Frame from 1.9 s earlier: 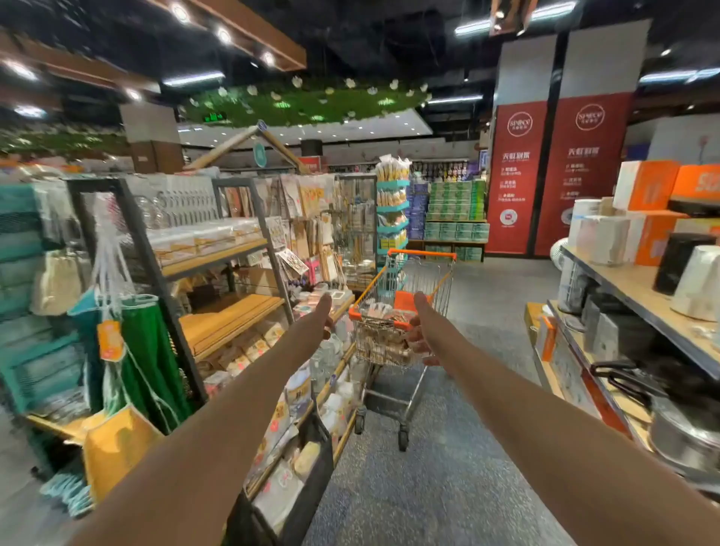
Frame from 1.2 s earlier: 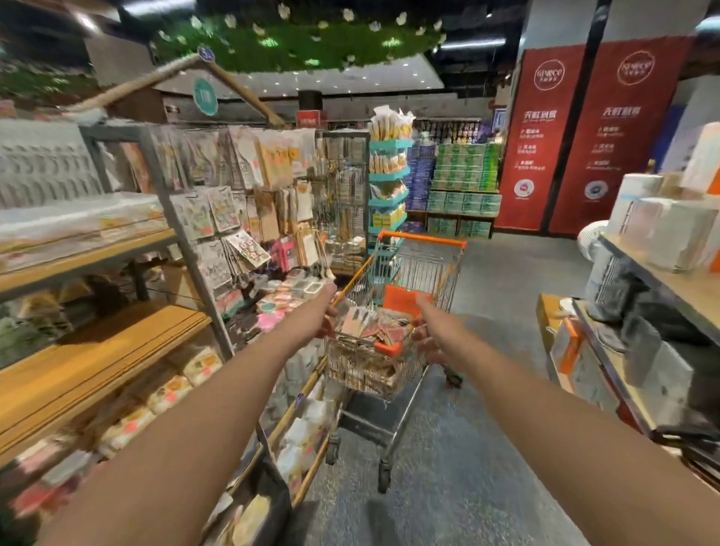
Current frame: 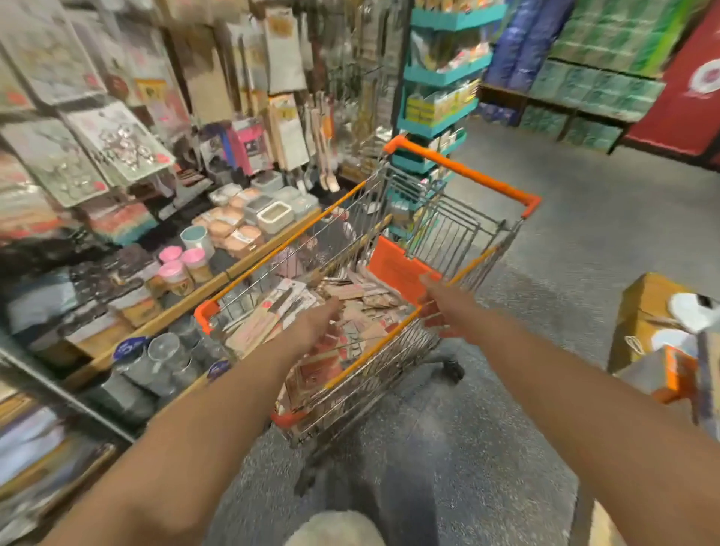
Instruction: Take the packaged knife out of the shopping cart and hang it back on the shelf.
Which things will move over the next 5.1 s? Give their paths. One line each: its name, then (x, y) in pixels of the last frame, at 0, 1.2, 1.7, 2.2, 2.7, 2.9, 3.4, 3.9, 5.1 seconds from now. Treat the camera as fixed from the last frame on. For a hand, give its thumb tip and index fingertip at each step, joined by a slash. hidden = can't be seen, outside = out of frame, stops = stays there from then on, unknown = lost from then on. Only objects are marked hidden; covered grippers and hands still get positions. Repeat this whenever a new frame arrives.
packaged pale pink knife: hidden (358, 268) (360, 288) (357, 278) (337, 311) (346, 316) (330, 285) (348, 254) (309, 266)
packaged pale pink knife: hidden (382, 332) (382, 332) (382, 332) (382, 332) (382, 342) (385, 269) (376, 260) (349, 292)
left hand: (337, 294)/(343, 320) (350, 258)/(335, 275) (350, 285)/(338, 293) (368, 274)/(363, 284) (336, 307)/(332, 312) (340, 313)/(335, 314) (329, 288)/(326, 286) (368, 260)/(359, 264) (338, 287)/(334, 284)
right hand: (418, 275)/(416, 305) (367, 269)/(370, 286) (380, 282)/(383, 301) (360, 277)/(361, 281) (381, 309)/(394, 315) (382, 316)/(396, 317) (383, 254)/(386, 254) (352, 234)/(356, 232) (365, 251)/(360, 269)

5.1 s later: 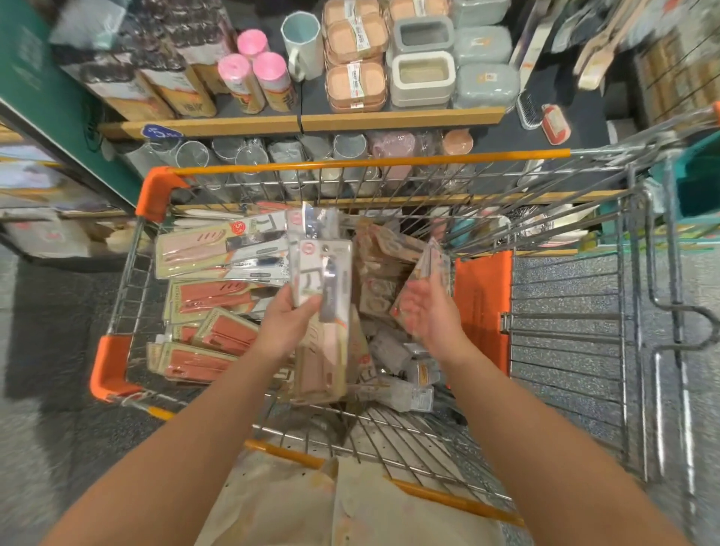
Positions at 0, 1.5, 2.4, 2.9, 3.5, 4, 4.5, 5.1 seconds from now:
packaged pale pink knife: (315, 231) (308, 198) (61, 187) outside outside outside hidden hidden
packaged pale pink knife: (321, 321) (317, 321) (70, 343) (21, 303) outside outside hidden hidden
packaged pale pink knife: hidden (406, 310) (169, 291) (144, 227) outside outside outside hidden
left hand: (320, 296)/(321, 286) (314, 276)/(317, 267) (82, 263)/(90, 254) (26, 214)/(36, 197) outside outside unknown
right hand: (434, 270)/(403, 285) (391, 249)/(390, 229) (219, 232)/(269, 208) (171, 237)/(219, 245) outside outside unknown

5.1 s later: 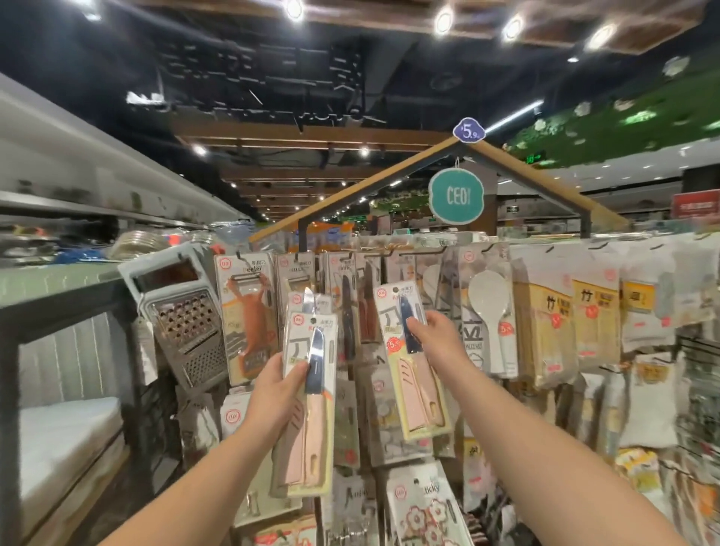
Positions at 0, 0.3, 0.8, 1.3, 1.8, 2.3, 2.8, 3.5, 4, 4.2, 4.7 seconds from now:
packaged pale pink knife: (308, 303) (323, 286) (330, 279) (347, 323) (320, 334) (328, 340) (367, 329) (398, 312) (374, 308) (374, 308) hidden
packaged pale pink knife: (306, 405) (323, 378) (338, 368) (374, 371) (405, 321) (397, 315) (394, 299) hidden hidden hidden hidden
packaged pale pink knife: (412, 360) (408, 312) (385, 300) hidden hidden hidden hidden hidden hidden hidden hidden
left hand: (304, 359)/(306, 356) (320, 337)/(321, 337) (333, 331)/(331, 326) (339, 316)/(362, 331) (297, 310)/(318, 326) (303, 318)/(321, 331) (346, 311)/(366, 320) (353, 340)/(368, 352) (469, 503)/(475, 523) outside outside
right hand: (408, 319)/(406, 320) (403, 273)/(410, 273) (381, 307)/(382, 306) (388, 344)/(386, 357) (420, 300)/(416, 308) (412, 294)/(415, 309) (370, 355)/(369, 354) (405, 325)/(407, 330) (527, 519)/(530, 529) outside unknown

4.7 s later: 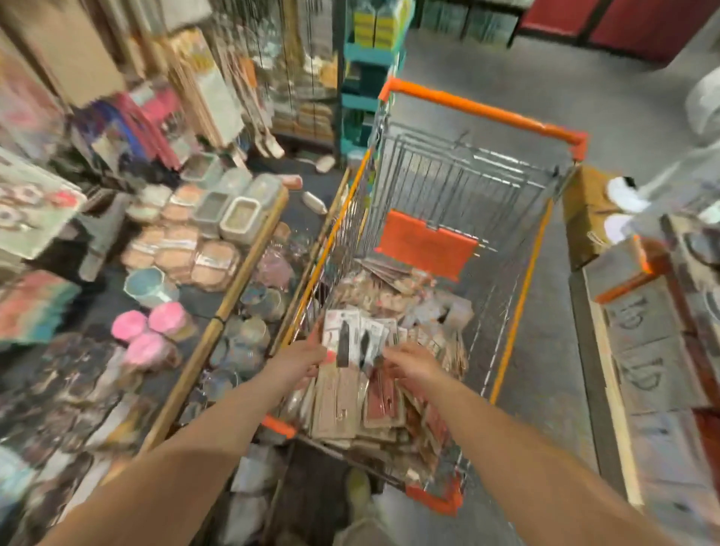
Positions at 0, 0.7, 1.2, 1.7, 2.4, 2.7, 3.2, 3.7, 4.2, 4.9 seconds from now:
packaged pale pink knife: (339, 374) (336, 370) (292, 357) (279, 360) (296, 325) (255, 353) (235, 373) (8, 305) outside hidden
packaged coral red knife: hidden (363, 369) (348, 377) (347, 376) (325, 383) (284, 398) (271, 415) (136, 314) outside hidden
packaged cream white knife: hidden hidden hidden hidden hidden (346, 374) (346, 372) (262, 280) outside hidden
left hand: (331, 350)/(329, 360) (332, 351)/(319, 367) (283, 339)/(285, 355) (267, 340)/(279, 352) (315, 350)/(330, 354) (297, 387)/(289, 380) (276, 399)/(267, 397) (148, 298)/(135, 287) outside unknown
right hand: (380, 353)/(382, 360) (389, 337)/(391, 349) (364, 333)/(374, 323) (359, 337)/(368, 327) (329, 306)/(333, 322) (357, 302)/(357, 313) (360, 331)/(374, 327) (243, 207)/(268, 214) outside unknown

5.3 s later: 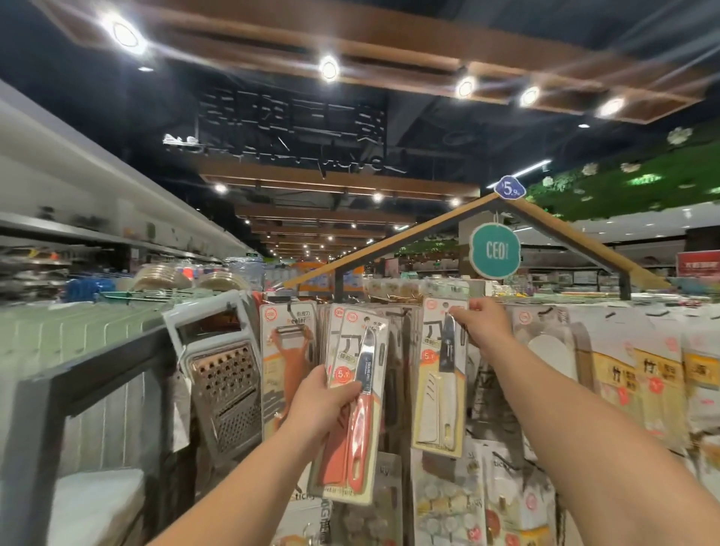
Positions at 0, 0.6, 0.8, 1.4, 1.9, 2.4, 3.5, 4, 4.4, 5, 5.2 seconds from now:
packaged pale pink knife: (335, 332) (337, 343) (330, 340) (348, 349) (398, 430) (379, 427) (371, 453) (394, 430) (488, 400) (473, 383) (465, 378)
packaged coral red knife: (352, 405) (354, 427) (350, 428) (392, 404) (443, 403) (466, 385) (468, 385) (448, 402) stops
packaged cream white knife: (441, 376) (445, 382) (441, 387) (446, 353) hidden hidden hidden hidden hidden hidden hidden
left hand: (357, 386)/(353, 374) (358, 404)/(353, 388) (356, 403)/(352, 388) (388, 377)/(385, 373) (395, 386)/(407, 391) (364, 391)/(376, 388) (355, 412)/(370, 413) (372, 395)/(385, 395) (422, 421)/(417, 420) (404, 422)/(403, 426) (394, 428)/(396, 432)
right hand: (448, 309)/(455, 315) (453, 314)/(461, 314) (449, 319)/(457, 321) (400, 415)/(415, 413) (456, 406)/(471, 434) (477, 390)/(480, 406) (478, 394)/(479, 408) (409, 497)/(399, 483) (494, 430)/(488, 418) (485, 411)/(481, 401) (483, 410)/(479, 403)

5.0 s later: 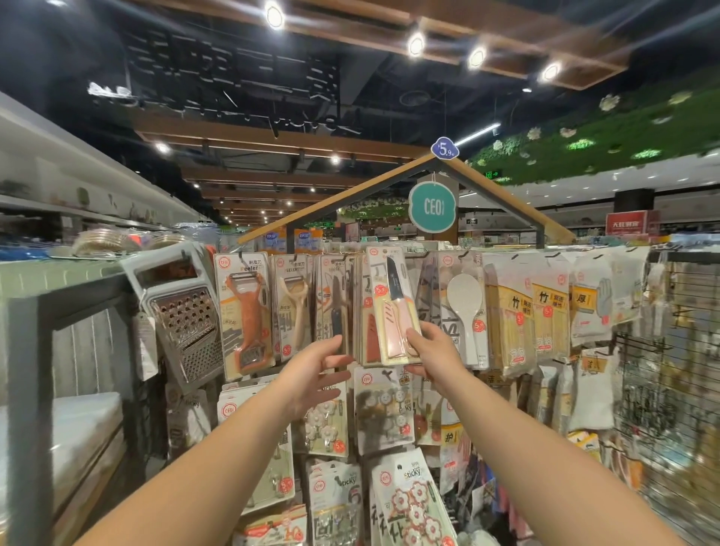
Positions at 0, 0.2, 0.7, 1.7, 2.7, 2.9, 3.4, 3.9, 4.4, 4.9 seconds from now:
packaged pale pink knife: (394, 305) (389, 302) (393, 306) (371, 304) hidden hidden hidden hidden hidden hidden
left hand: (340, 338)/(342, 344) (333, 343)/(337, 349) (321, 353)/(326, 358) (379, 366)/(383, 373) outside outside outside outside outside outside
right hand: (407, 329)/(406, 324) (406, 329)/(405, 326) (409, 334)/(411, 328) (423, 383)/(435, 382) unknown

